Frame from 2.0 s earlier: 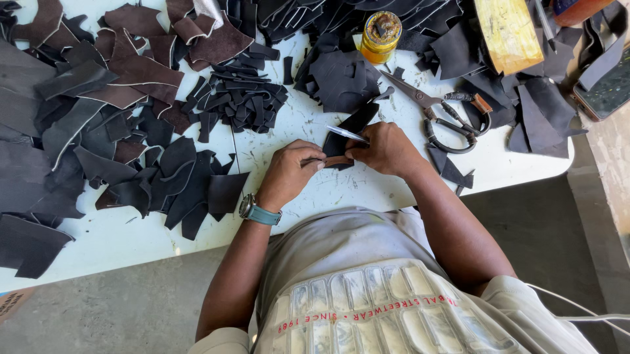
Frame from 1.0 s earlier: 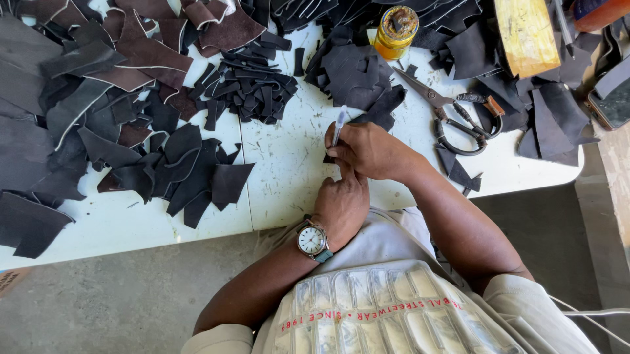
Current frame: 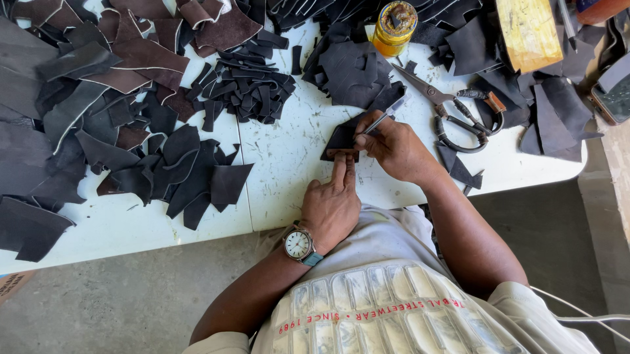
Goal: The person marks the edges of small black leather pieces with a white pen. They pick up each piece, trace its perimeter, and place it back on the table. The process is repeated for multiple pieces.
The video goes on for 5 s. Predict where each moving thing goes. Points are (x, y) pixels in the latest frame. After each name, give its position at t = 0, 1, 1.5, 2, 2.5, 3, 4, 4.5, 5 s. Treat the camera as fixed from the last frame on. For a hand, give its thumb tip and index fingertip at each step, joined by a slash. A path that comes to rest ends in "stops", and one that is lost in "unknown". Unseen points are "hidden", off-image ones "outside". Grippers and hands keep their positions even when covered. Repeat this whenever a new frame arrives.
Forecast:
white pen: (380, 119) (332, 136) (332, 135) (338, 120) (362, 114) (340, 114) (378, 117) (374, 131) (375, 131)
L-shaped black leather piece: (354, 128) (375, 114) (375, 113) (376, 107) (349, 126) (377, 107) (359, 121) stops
left hand: (350, 191)/(343, 155) (356, 192)/(350, 169) (355, 189)/(350, 170) (350, 187)/(344, 155) (346, 184)/(341, 151) (348, 186)/(342, 153) (334, 178)/(345, 154) (329, 177)/(343, 154) (327, 170)/(341, 156)
right hand: (358, 138)/(362, 134) (328, 153)/(330, 147) (326, 150)/(330, 147) (327, 142)/(330, 138) (353, 138)/(354, 135) (331, 139)/(334, 135) (361, 140)/(363, 132) (357, 153)/(359, 145) (358, 154)/(359, 146)

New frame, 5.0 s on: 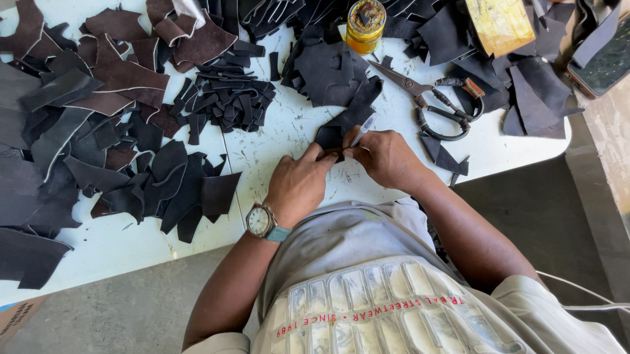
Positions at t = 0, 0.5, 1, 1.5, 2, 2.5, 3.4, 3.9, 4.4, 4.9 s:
white pen: (362, 130) (352, 144) (363, 142) (353, 143) (355, 142) (362, 138) (364, 138) (349, 147) (323, 131) (325, 119)
L-shaped black leather piece: (348, 118) (353, 119) (352, 118) (354, 118) (353, 117) (351, 116) (351, 117) (353, 118) (359, 110) (360, 106)
left hand: (319, 173)/(332, 158) (315, 155)/(330, 152) (311, 152)/(335, 150) (320, 156)/(333, 150) (316, 153)/(334, 148) (315, 153)/(334, 149) (309, 152)/(333, 150) (314, 152)/(330, 150) (347, 188)/(340, 167) (346, 184)/(338, 157)
right hand: (347, 154)/(348, 146) (331, 159)/(336, 153) (348, 157)/(350, 152) (331, 158)/(334, 152) (334, 157)/(337, 153) (348, 156)/(348, 149) (352, 154)/(352, 144) (337, 160)/(338, 151) (317, 153)/(319, 148) (318, 143)/(320, 140)

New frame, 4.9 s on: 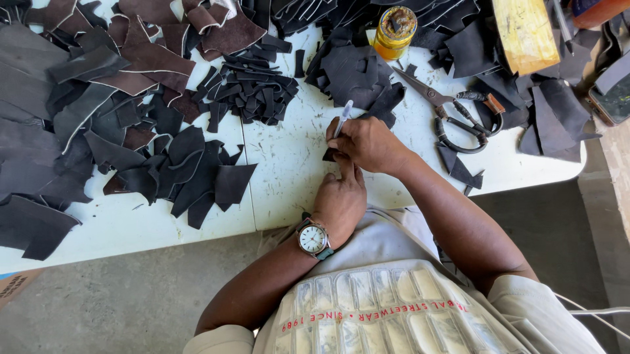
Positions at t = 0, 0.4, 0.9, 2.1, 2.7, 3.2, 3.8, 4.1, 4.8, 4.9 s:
white pen: (342, 120) (373, 121) (375, 131) (355, 167) (330, 180) (334, 141) (360, 129) (377, 123) (340, 134) (342, 141)
small brown template strip: (339, 155) (342, 154) (343, 155) (353, 128) (361, 123) (332, 127) (313, 142) (303, 150) (325, 124) (324, 134)
L-shaped black leather piece: (376, 111) (353, 129) (358, 123) (357, 144) (346, 144) (342, 135) (333, 119) (313, 130) (329, 149) (332, 153)
left hand: (354, 187)/(349, 159) (344, 184)/(345, 154) (334, 186)/(340, 157) (345, 136)/(337, 122) (348, 124)/(345, 122) (327, 130)/(325, 126) (330, 121)/(321, 128) (298, 136)/(303, 136) (322, 136)/(322, 136) (325, 142)/(325, 139)
right hand: (332, 143)/(334, 140) (361, 143)/(361, 138) (361, 157)/(362, 151) (353, 176)/(375, 161) (344, 181)/(345, 164) (347, 156)/(347, 134) (343, 161)/(371, 114) (354, 145)/(349, 136) (351, 144)/(345, 128) (359, 148)/(350, 132)

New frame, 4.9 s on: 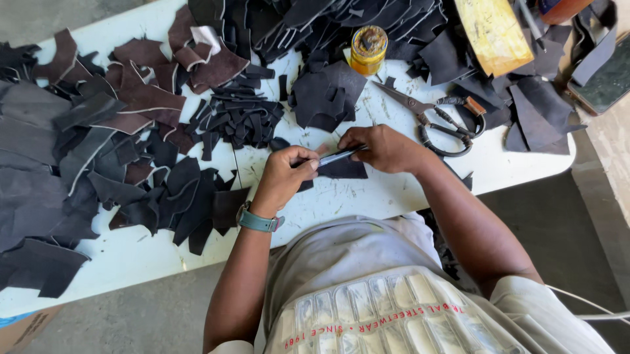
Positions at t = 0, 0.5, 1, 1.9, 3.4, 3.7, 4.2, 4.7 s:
white pen: (337, 155) (415, 114) (378, 170) (374, 165) (373, 163) (394, 156) (406, 150) (402, 135)
small brown template strip: (318, 151) (328, 161) (336, 170) (344, 173) (340, 174) stops
L-shaped black leather piece: (328, 168) (332, 170) (336, 165) (340, 163) (333, 164) (328, 165) (319, 171) (317, 171)
left hand: (320, 159)/(320, 155) (324, 168)/(323, 165) (334, 168)/(333, 167) (335, 167)/(328, 165) (330, 173)/(328, 168) (326, 182)/(335, 175) (338, 204)/(336, 177) (353, 204)/(339, 178)
right hand: (354, 160)/(343, 146) (403, 118)/(396, 113) (365, 177)/(366, 160) (354, 178)/(359, 151) (363, 178)/(366, 149) (378, 147)/(377, 138) (382, 142)/(379, 136) (373, 140)/(366, 133)

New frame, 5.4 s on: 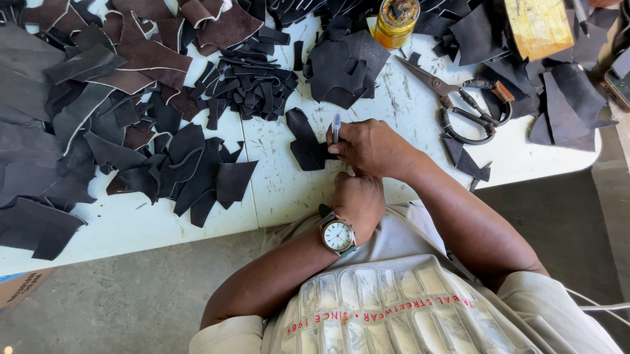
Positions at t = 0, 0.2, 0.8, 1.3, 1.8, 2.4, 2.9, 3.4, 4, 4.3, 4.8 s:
white pen: (336, 131) (333, 134) (341, 119) (364, 123) (352, 114) (339, 111) (344, 115) (361, 114) (367, 116) (375, 126) (372, 135)
left hand: (366, 199)/(364, 183) (369, 196)/(367, 183) (363, 192)/(358, 165) (355, 185)/(349, 150) (355, 185)/(350, 151) (356, 186)/(351, 153) (356, 187)/(351, 152) (351, 185)/(350, 150) (349, 184)/(351, 151) (339, 171)/(350, 151) (338, 171)/(349, 152)
right hand: (331, 152)/(336, 144) (330, 153)/(333, 146) (331, 142)/(336, 136) (355, 142)/(359, 137) (343, 137)/(345, 134) (330, 136)/(333, 134) (332, 138)/(337, 135) (351, 137)/(355, 134) (355, 137)/(357, 131) (363, 142)/(365, 136) (361, 152)/(365, 146)

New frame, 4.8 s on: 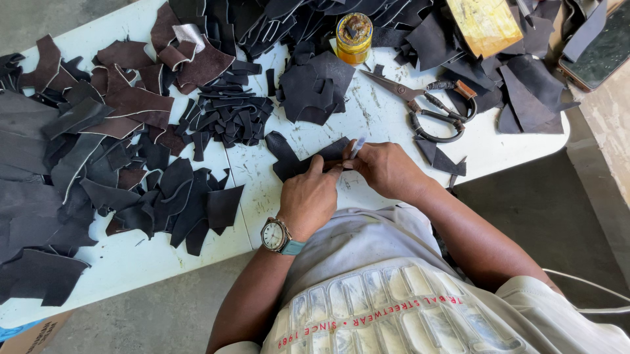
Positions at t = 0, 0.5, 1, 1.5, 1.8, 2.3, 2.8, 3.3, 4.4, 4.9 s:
L-shaped black leather piece: (307, 162) (308, 162) (307, 162) (323, 155) (332, 151) (335, 147) (337, 148) (328, 160) (323, 162) (338, 149)
left hand: (329, 186)/(338, 166) (329, 186)/(338, 165) (329, 186)/(339, 165) (319, 175)/(338, 170) (315, 165)/(338, 165) stops
right hand: (347, 165)/(350, 159) (346, 164)/(351, 158) (348, 156)/(350, 150) (348, 167)/(350, 160) (349, 167)/(351, 156) (332, 171)/(336, 162) (347, 167)/(350, 157) (331, 170)/(333, 163) (331, 170)/(334, 162) (354, 164)/(353, 154)

